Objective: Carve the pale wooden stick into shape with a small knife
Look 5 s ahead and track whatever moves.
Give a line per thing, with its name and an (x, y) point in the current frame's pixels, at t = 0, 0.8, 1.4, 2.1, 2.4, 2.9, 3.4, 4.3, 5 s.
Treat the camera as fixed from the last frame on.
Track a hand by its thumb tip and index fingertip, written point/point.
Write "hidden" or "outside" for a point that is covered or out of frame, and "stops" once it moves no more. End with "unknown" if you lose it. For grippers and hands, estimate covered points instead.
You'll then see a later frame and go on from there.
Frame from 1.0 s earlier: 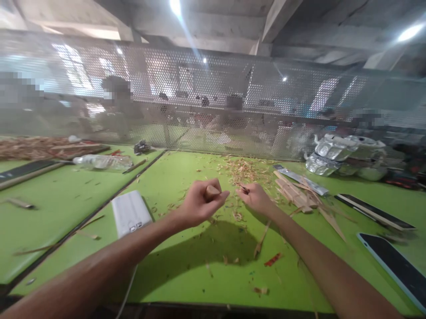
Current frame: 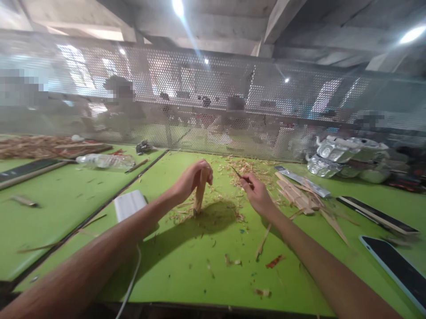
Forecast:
pale wooden stick: (200, 191) (191, 189) (195, 189) (214, 190) (229, 187) (216, 176) (218, 173) (220, 181) (222, 182)
small carving knife: (240, 175) (215, 198) (225, 204) (237, 176) (231, 179) (223, 183) (222, 184) (237, 177) (233, 177)
left hand: (207, 164)/(208, 174) (195, 165)/(194, 165) (200, 161)/(202, 166) (222, 193)/(219, 194) (230, 198)/(228, 193) (225, 193)/(218, 190) (219, 193)/(218, 189) (223, 198)/(217, 194) (223, 200)/(221, 199)
right hand: (239, 180)/(238, 185) (215, 201)/(211, 202) (215, 202)/(218, 210) (229, 176)/(232, 188) unknown

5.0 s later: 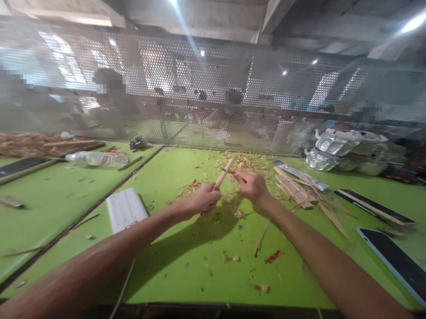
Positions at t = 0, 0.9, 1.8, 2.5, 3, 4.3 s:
small carving knife: (232, 173) (227, 173) (224, 179) (226, 178) (240, 166) (263, 167)
right hand: (237, 175)/(233, 177) (233, 177)/(228, 177) (228, 182)/(223, 179) (233, 178)/(227, 178) (250, 169)/(247, 172) (261, 164)/(256, 170)

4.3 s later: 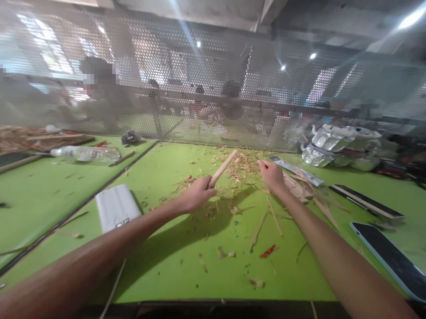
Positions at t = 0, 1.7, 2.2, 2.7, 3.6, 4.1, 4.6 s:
small carving knife: (260, 162) (219, 180) (234, 165) (229, 169) (219, 178) (236, 165) hidden
right hand: (258, 159)/(253, 165) (224, 180)/(217, 180) (237, 169)/(231, 167) unknown

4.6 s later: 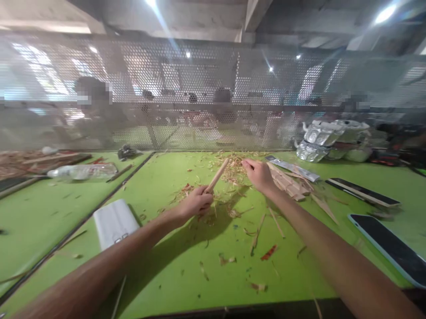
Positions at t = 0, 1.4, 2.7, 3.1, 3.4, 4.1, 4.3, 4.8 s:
pale wooden stick: (214, 181) (208, 176) (216, 173) (214, 175) (199, 175) (212, 183) (213, 185) (215, 180)
small carving knife: hidden (229, 168) (249, 162) (223, 164) (222, 172) (240, 169) (242, 172) (233, 158)
left hand: (214, 201)/(209, 197) (210, 196)/(206, 191) (215, 196)/(211, 192) (226, 200)/(224, 195) (217, 187)/(216, 186) (207, 195)/(228, 183) (200, 194)/(229, 188) (225, 195)/(218, 194)

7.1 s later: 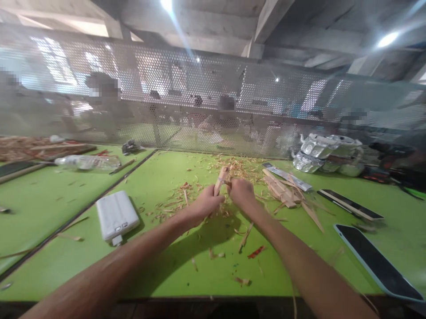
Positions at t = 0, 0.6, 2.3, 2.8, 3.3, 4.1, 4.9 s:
pale wooden stick: (218, 184) (224, 186) (212, 178) (215, 178) (217, 183) (213, 180) (215, 180)
small carving knife: hidden (231, 179) (217, 167) (237, 163) (259, 158) (234, 170) (231, 174)
left hand: (227, 199)/(225, 194) (230, 189)/(228, 195) (216, 184)/(213, 185) (218, 186)/(215, 186) (222, 193)/(215, 195) (208, 191)/(207, 192) (204, 188)/(207, 189)

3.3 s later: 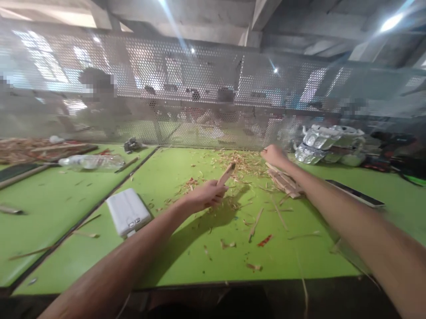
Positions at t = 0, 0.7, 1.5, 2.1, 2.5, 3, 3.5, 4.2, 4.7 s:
small carving knife: (264, 152) (240, 165) (238, 169) (238, 170) (240, 171) (239, 171) (238, 172) (239, 170) (243, 168)
left hand: (229, 188)/(223, 190) (215, 186)/(214, 187) (210, 183)/(214, 185) (211, 183)/(213, 183) (213, 182)/(214, 184) (214, 182)/(214, 181) (217, 183)/(215, 183) (224, 182)/(217, 190) (220, 178)/(215, 188)
right hand: (264, 152)/(269, 161) (222, 167)/(229, 177) (220, 177)/(224, 180) (221, 180)/(227, 181) (224, 181)/(231, 182) (225, 182)/(233, 183) (222, 182)/(231, 183) (223, 182)/(232, 184) (227, 173)/(239, 180)

